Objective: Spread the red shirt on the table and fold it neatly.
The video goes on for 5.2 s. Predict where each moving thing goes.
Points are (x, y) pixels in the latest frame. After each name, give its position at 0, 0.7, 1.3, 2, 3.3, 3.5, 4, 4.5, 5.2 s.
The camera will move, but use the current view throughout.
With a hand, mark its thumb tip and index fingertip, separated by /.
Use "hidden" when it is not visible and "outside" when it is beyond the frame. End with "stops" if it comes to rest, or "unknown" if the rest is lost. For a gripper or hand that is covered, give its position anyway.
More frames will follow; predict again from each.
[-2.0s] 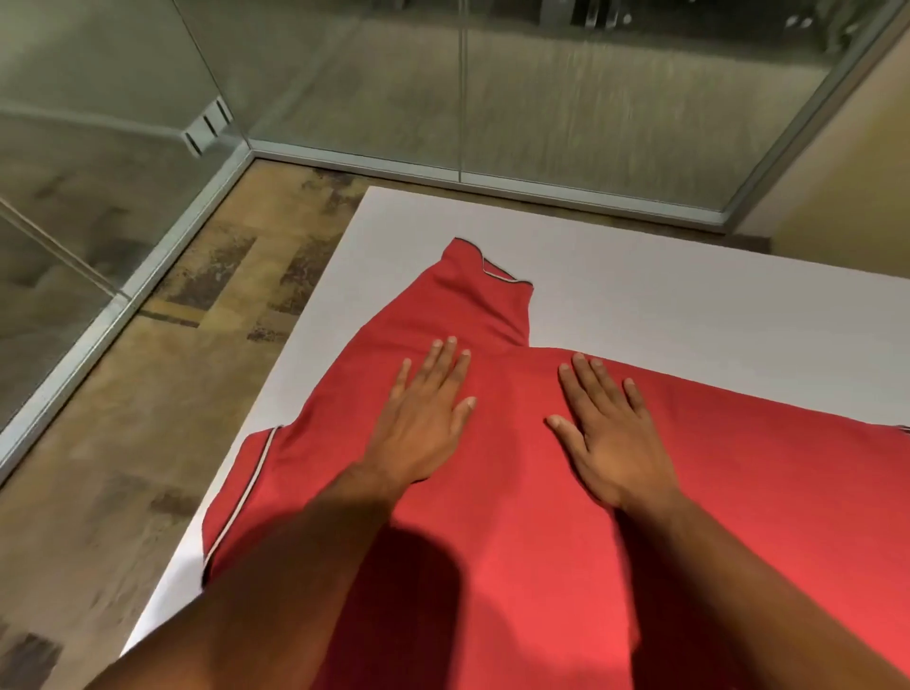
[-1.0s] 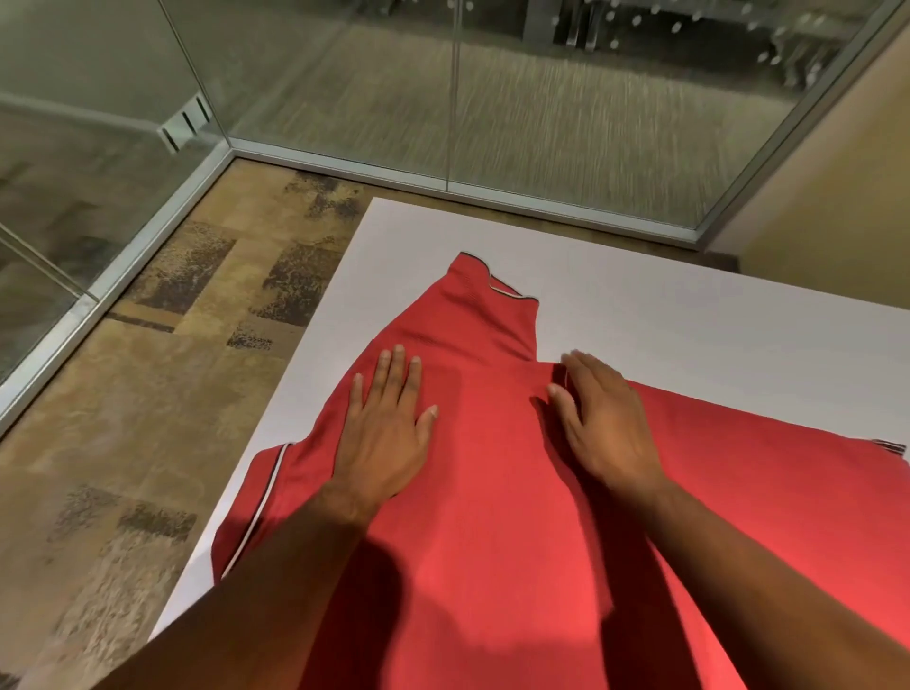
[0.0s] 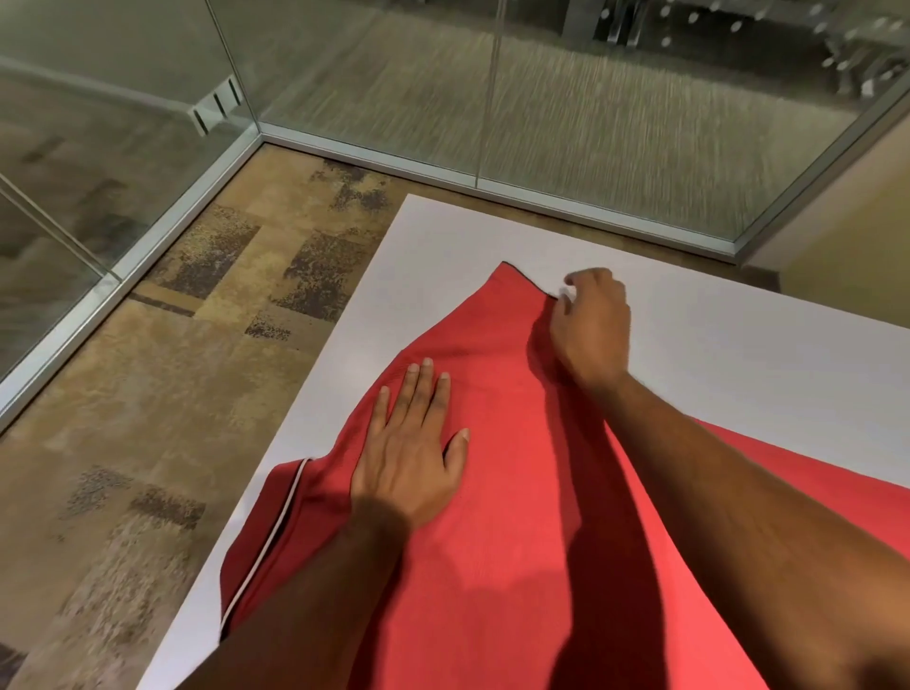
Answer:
red polo shirt: (576, 605) (579, 627) (579, 627) (579, 627) (592, 666) outside outside outside (570, 687)
left hand: (459, 428)/(440, 372) (458, 431)/(438, 374) (432, 428)/(442, 392) unknown
right hand: (568, 300)/(570, 288) (458, 352)/(467, 315) (685, 547)/(684, 502) unknown

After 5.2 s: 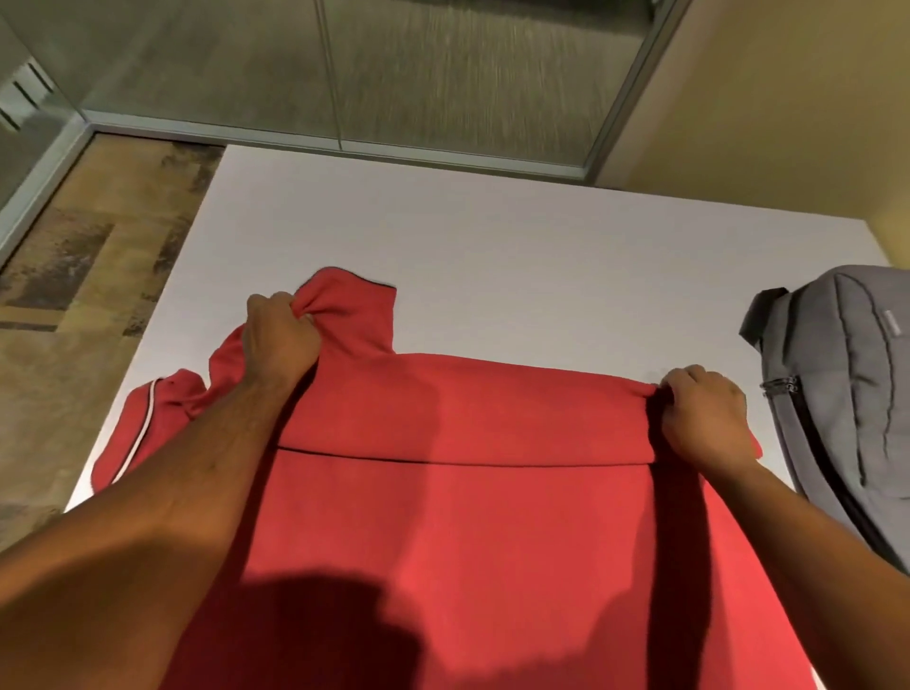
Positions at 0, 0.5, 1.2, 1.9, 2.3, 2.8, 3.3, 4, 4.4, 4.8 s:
red polo shirt: (448, 519) (437, 571) (436, 594) (464, 596) (424, 575) (432, 576) (430, 578) (451, 585) (443, 582) (468, 576)
left hand: (302, 318)/(298, 314) (235, 474)/(235, 439) (190, 577)/(213, 551) (201, 517)/(214, 512) (209, 384)/(198, 399) (192, 384)/(191, 392) (193, 404)/(189, 420) (205, 408)/(200, 397) (202, 393)/(203, 416) (183, 372)/(194, 387)
right hand: (684, 410)/(672, 400) (732, 487)/(721, 457) (762, 539)/(751, 493) unknown

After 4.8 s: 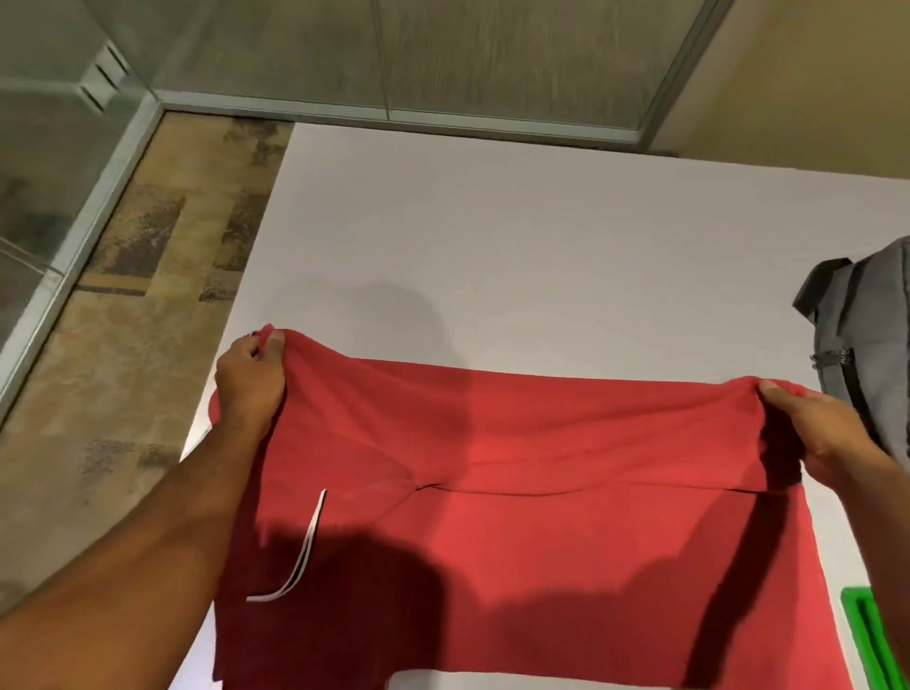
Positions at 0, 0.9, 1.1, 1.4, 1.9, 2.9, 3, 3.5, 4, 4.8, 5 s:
red polo shirt: (512, 512) (513, 481) (516, 478) (515, 477) (513, 476) (487, 475) (475, 468) (475, 468) (475, 468) (470, 464) (489, 464)
left hand: (273, 329)/(279, 342) (261, 316)/(268, 322) (263, 312)/(258, 318) (349, 351)/(328, 324) (328, 346)/(299, 317) (259, 312)/(266, 306) (268, 311)/(271, 296) (387, 366)/(371, 322) (404, 366)/(385, 318) (454, 376)/(435, 329) (471, 377)/(452, 331)
right hand: (760, 390)/(756, 394) (780, 382)/(784, 395) (789, 379)/(797, 389) unknown

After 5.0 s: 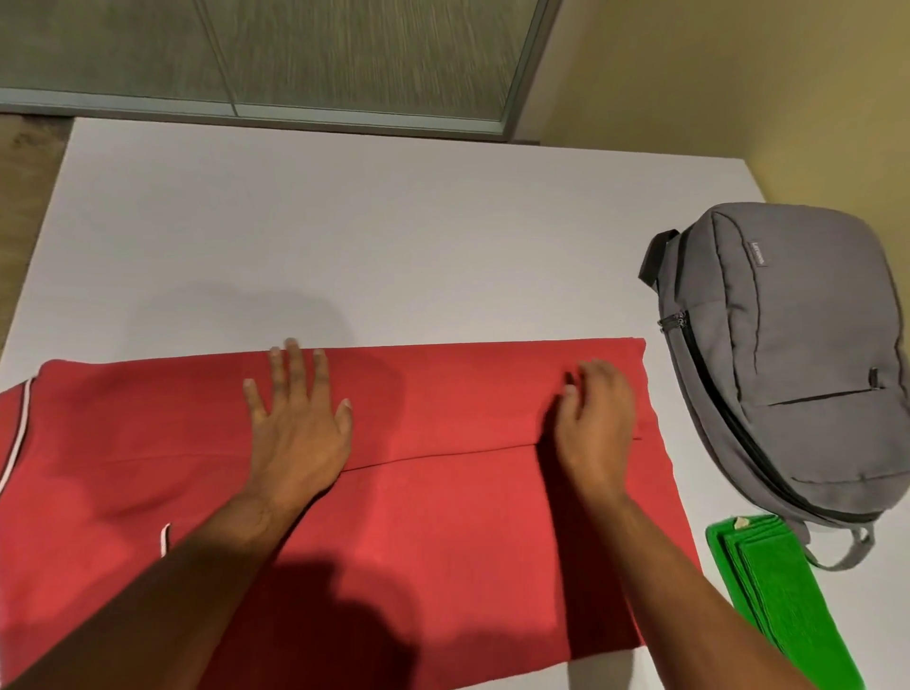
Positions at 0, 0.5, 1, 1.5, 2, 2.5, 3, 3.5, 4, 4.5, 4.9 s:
left hand: (339, 400)/(309, 351) (443, 404)/(425, 354) (442, 403)/(425, 352) (441, 403)/(425, 352) (432, 399)/(426, 355) (403, 412)/(398, 357) (233, 413)/(223, 359) (106, 388)/(67, 341) (75, 468)/(49, 405) (124, 599)/(166, 538) outside/(164, 579)
right hand: (579, 395)/(586, 371) (564, 376)/(580, 340) (505, 388)/(522, 344) (611, 362)/(645, 336) (444, 392)/(444, 352) (442, 390)/(451, 350) (436, 393)/(450, 352) (432, 393)/(449, 352) (226, 536)/(200, 479) (239, 601)/(228, 591) (275, 586)/(237, 545)

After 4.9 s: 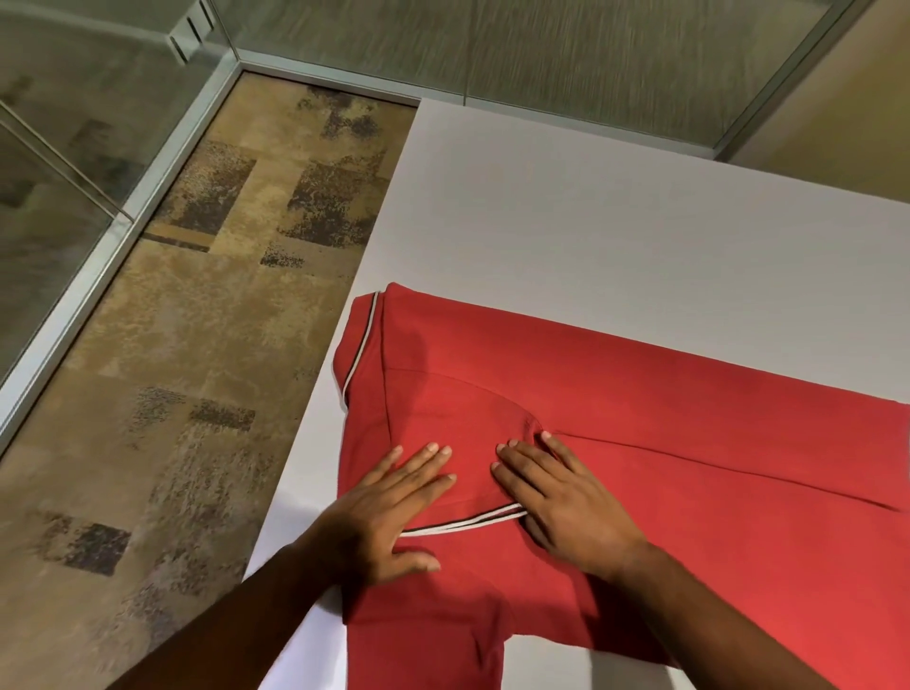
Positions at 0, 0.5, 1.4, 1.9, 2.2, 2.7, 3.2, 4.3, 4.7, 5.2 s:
left hand: (441, 552)/(451, 470) (419, 432)/(426, 424) (421, 314)/(409, 341) (426, 310)/(414, 325) (434, 305)/(412, 317) (463, 354)/(453, 308) (486, 405)/(492, 363) (437, 411)/(438, 359) (439, 478)/(425, 420) (427, 550)/(423, 487)
right hand: (525, 510)/(498, 466) (516, 407)/(520, 426) (523, 317)/(529, 333) (524, 320)/(539, 338) (536, 322)/(548, 322) (499, 403)/(515, 363) (556, 440)/(566, 430) (493, 426)/(520, 377) (495, 478)/(522, 423) (598, 575)/(610, 517)

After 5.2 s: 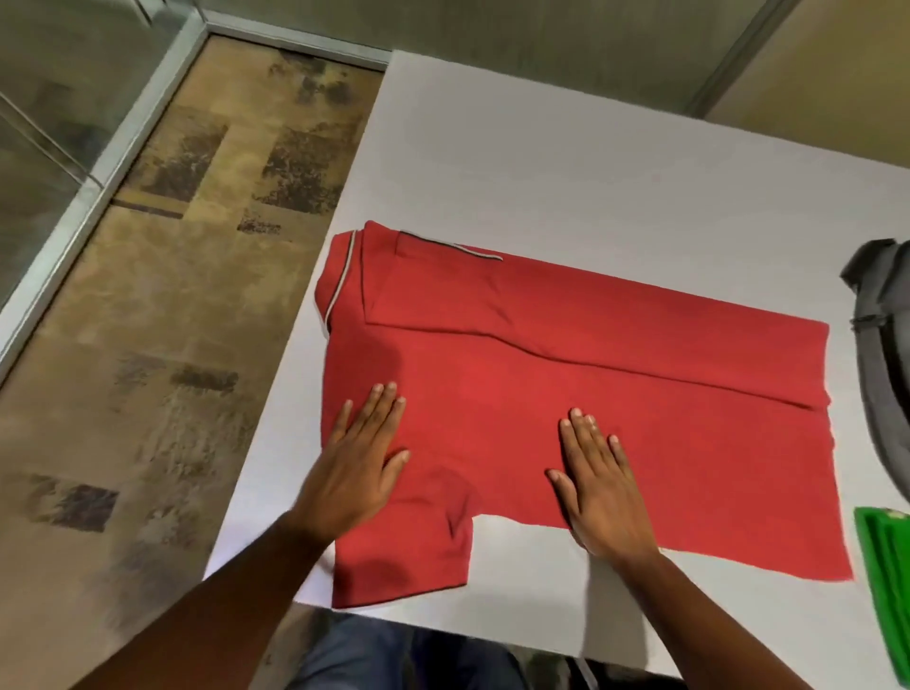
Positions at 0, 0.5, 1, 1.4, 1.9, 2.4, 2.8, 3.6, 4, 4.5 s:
red polo shirt: (569, 391) (569, 391) (569, 391) (569, 378) (556, 348) (550, 341) (577, 341) (571, 344) (568, 342) (559, 336)
left hand: (405, 450)/(401, 399) (479, 529)/(482, 478) (464, 524)/(475, 492) (464, 479)/(473, 452) (496, 333)/(502, 330) (491, 317)/(494, 313) (501, 325)/(500, 318) (353, 392)/(362, 369) (341, 349)/(348, 347) (350, 335)/(344, 324)
right hand: (555, 467)/(567, 422) (641, 538)/(658, 482) (806, 579)/(802, 540) (843, 542)/(840, 545) (849, 446)/(843, 427) (827, 420)/(822, 405) (687, 375)/(696, 355) (475, 390)/(465, 375) (445, 262)/(447, 270) (462, 232)/(465, 239)

